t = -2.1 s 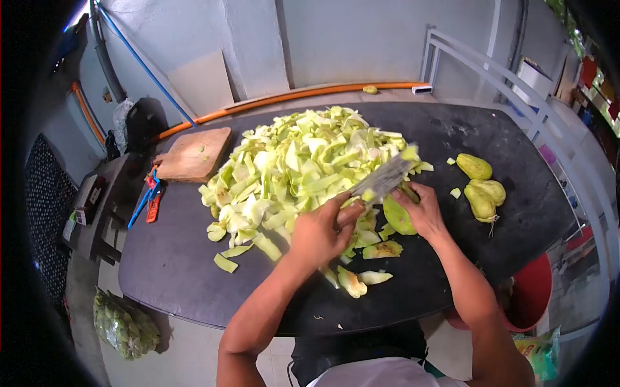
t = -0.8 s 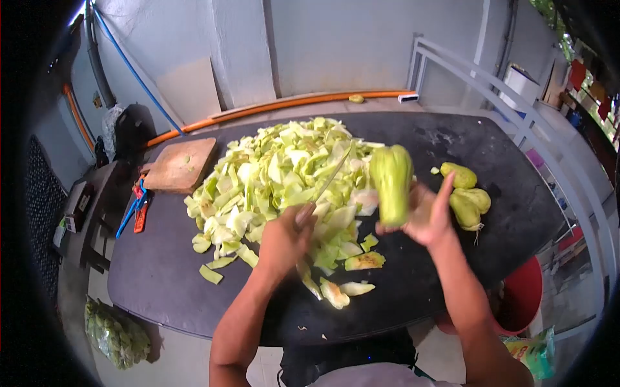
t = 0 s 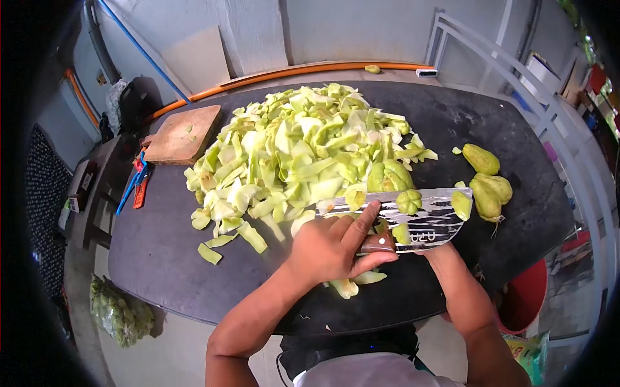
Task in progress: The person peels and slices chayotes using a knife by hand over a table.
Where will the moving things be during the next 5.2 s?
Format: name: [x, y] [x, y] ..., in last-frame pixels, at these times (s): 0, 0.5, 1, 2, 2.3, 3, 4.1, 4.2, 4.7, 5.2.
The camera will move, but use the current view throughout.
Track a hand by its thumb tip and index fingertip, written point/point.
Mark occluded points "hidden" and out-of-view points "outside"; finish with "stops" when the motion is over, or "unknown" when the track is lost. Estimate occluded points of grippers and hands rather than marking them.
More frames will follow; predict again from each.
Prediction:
cleaver with patterned blade and wooden handle: [402, 222] [403, 229] [390, 211] [406, 223] [408, 226] [349, 179] [403, 235] [401, 236] [345, 183] [343, 167]
large green chayote: [390, 182] [387, 186] [385, 179] [397, 189] [396, 190] [396, 204] [402, 193] [403, 193] [397, 211] [416, 176]
left hand: [386, 259]/[375, 199] [385, 268]/[377, 207] [371, 249]/[356, 194] [381, 266]/[374, 204] [379, 268]/[374, 204] [341, 201]/[327, 188] [377, 270]/[375, 213] [377, 272]/[374, 214] [324, 207]/[311, 179] [329, 198]/[317, 182]
right hand: [405, 206]/[392, 194] [400, 215]/[390, 200] [383, 230]/[382, 202] [396, 203]/[399, 182] [392, 211]/[397, 185] [385, 220]/[401, 194] [402, 206]/[407, 192] [403, 206]/[409, 192] [387, 237]/[398, 200] [450, 160]/[432, 153]

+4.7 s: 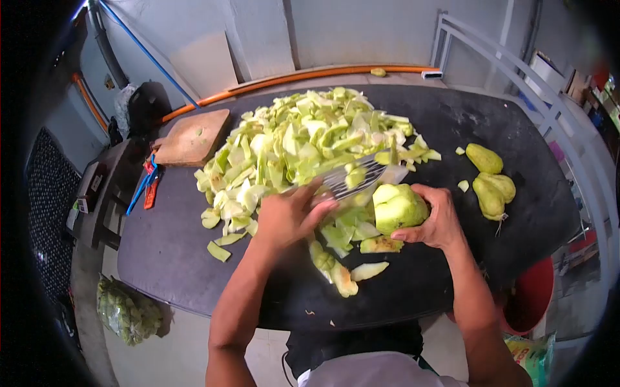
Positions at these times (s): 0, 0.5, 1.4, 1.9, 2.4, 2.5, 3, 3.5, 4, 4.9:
cleaver with patterned blade and wooden handle: [349, 182] [346, 166] [410, 233] [400, 221] [389, 213] [387, 212] [332, 162] [333, 162] [420, 233] [401, 216]
large green chayote: [399, 208] [418, 174] [412, 193] [407, 185] [399, 183] [399, 180] [415, 188] [411, 196] [413, 192] [408, 179]
left hand: [329, 205]/[317, 179] [334, 196]/[322, 182] [391, 266]/[391, 210] [382, 261]/[379, 206] [371, 249]/[363, 196] [369, 244]/[361, 194] [322, 179]/[312, 173] [300, 161]/[332, 187] [399, 266]/[402, 215] [377, 257]/[368, 204]
right hand: [389, 233]/[400, 198] [450, 158]/[432, 152] [428, 173]/[406, 174] [423, 173]/[398, 170] [419, 174]/[391, 170] [417, 177]/[389, 177] [433, 171]/[409, 169] [430, 174]/[406, 173] [432, 175]/[402, 174] [426, 174]/[397, 173]

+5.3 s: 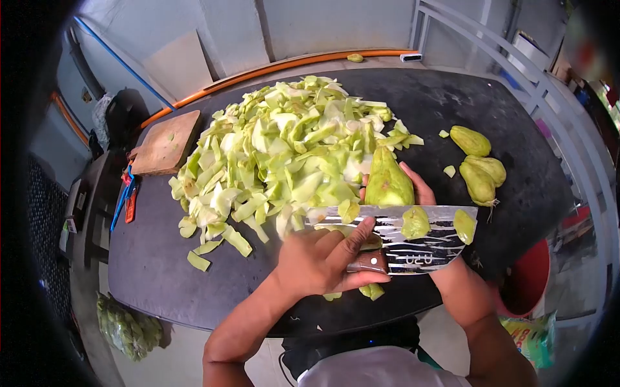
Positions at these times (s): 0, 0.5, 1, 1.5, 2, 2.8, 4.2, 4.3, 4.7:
cleaver with patterned blade and wooden handle: [399, 239] [399, 242] [382, 225] [322, 167] [408, 251] [405, 250] [371, 213] [335, 183] [328, 170]
large green chayote: [388, 184] [389, 186] [385, 179] [382, 192] [389, 191] [382, 190] [375, 175] [387, 213] [400, 192]
left hand: [376, 276]/[368, 216] [374, 284]/[371, 220] [358, 264]/[351, 204] [316, 202]/[294, 175] [385, 282]/[388, 230] [376, 288]/[374, 224] [349, 247]/[334, 196] [325, 218]/[308, 180] [317, 204]/[300, 179]
right hand: [406, 165]/[373, 170] [407, 167]/[374, 167] [401, 168]/[368, 166] [401, 167]/[371, 169] [401, 171]/[372, 177] [398, 174]/[366, 177] [401, 174]/[372, 163] [400, 171]/[369, 171] [420, 164]/[393, 161]

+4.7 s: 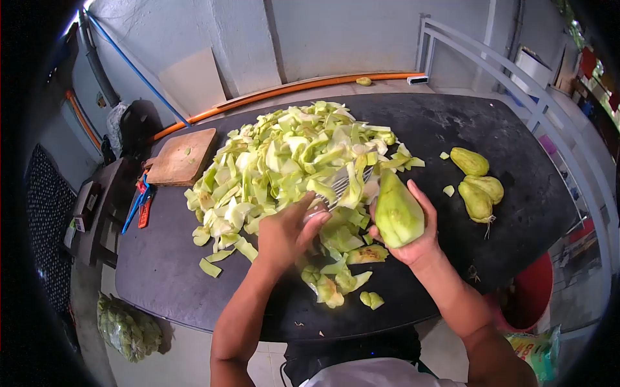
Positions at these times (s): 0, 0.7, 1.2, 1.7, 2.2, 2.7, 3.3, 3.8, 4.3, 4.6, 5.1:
cleaver with patterned blade and wooden handle: [334, 189] [404, 254] [373, 214] [383, 236] [358, 212] [393, 242] [388, 237] [375, 235] [379, 232] [392, 248] [367, 221]
large green chayote: [398, 209] [394, 204] [398, 196] [388, 197] [390, 232] [394, 203] [386, 199] [379, 196] [391, 195] [391, 203] [380, 193]
left hand: [324, 218]/[309, 196] [381, 288]/[378, 235] [360, 260]/[347, 209] [360, 274]/[353, 219] [338, 243]/[326, 201] [376, 273]/[372, 227] [367, 273]/[361, 220] [353, 265]/[345, 215] [364, 266]/[355, 219] [371, 279]/[369, 230] [347, 256]/[336, 211]
right hand: [416, 184]/[392, 181] [411, 194]/[386, 196] [416, 193]/[392, 184] [404, 193]/[380, 189] [399, 195]/[372, 195] [417, 193]/[382, 194] [402, 188]/[365, 188] [404, 192]/[373, 192] [407, 190]/[374, 189] [410, 185]/[380, 188] [404, 192]/[379, 192]

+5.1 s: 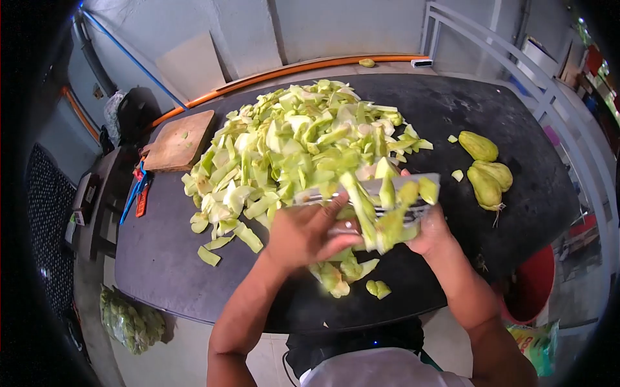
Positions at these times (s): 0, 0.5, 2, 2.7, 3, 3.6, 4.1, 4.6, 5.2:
cleaver with patterned blade and wooden handle: [376, 206] [397, 236] [412, 235] [392, 220] [398, 230] [384, 220] [388, 221] [390, 222] [380, 216]
large green chayote: [389, 176] [395, 186] [412, 186] [408, 178] [407, 182] [399, 177] [397, 180] [397, 183] [390, 177]
left hand: [355, 243]/[343, 194] [372, 267]/[371, 213] [391, 269]/[390, 216] [368, 257]/[358, 212] [372, 262]/[362, 217] [364, 256]/[353, 205] [370, 255]/[362, 204] [372, 251]/[366, 202] [360, 254]/[348, 201]
right hand: [415, 176]/[388, 174] [412, 174]/[387, 164] [434, 168]/[401, 165] [423, 165]/[397, 163] [420, 167]/[394, 167] [412, 166]/[373, 165] [413, 173]/[385, 171] [412, 172]/[385, 172] [409, 171]/[382, 163]

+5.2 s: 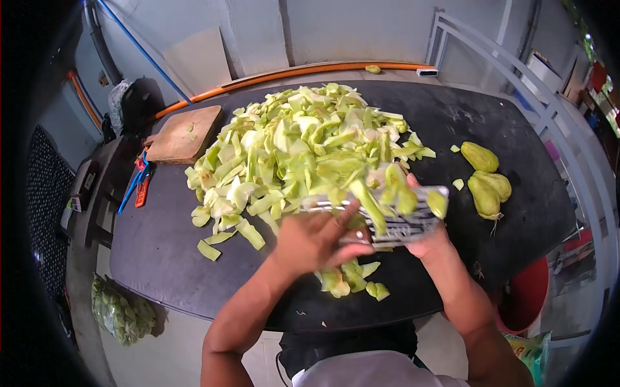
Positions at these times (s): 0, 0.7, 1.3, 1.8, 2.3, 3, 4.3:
cleaver with patterned blade and wooden handle: [385, 218] [358, 188] [347, 167] [390, 227] [382, 219] [381, 221] [393, 219]
large green chayote: [395, 181] [399, 215] [393, 182] [399, 179] [398, 172] [394, 173] [413, 178]
left hand: [363, 254]/[355, 202] [342, 222]/[327, 182] [332, 201]/[324, 185] [371, 258]/[366, 208] [370, 256]/[352, 193] [365, 256]/[349, 195] [376, 261]/[359, 198]
right hand: [414, 177]/[388, 168] [417, 182]/[391, 176] [410, 156]/[386, 157] [415, 165]/[390, 162] [418, 165]/[389, 158] [415, 168]/[386, 164] [436, 168]/[412, 163]

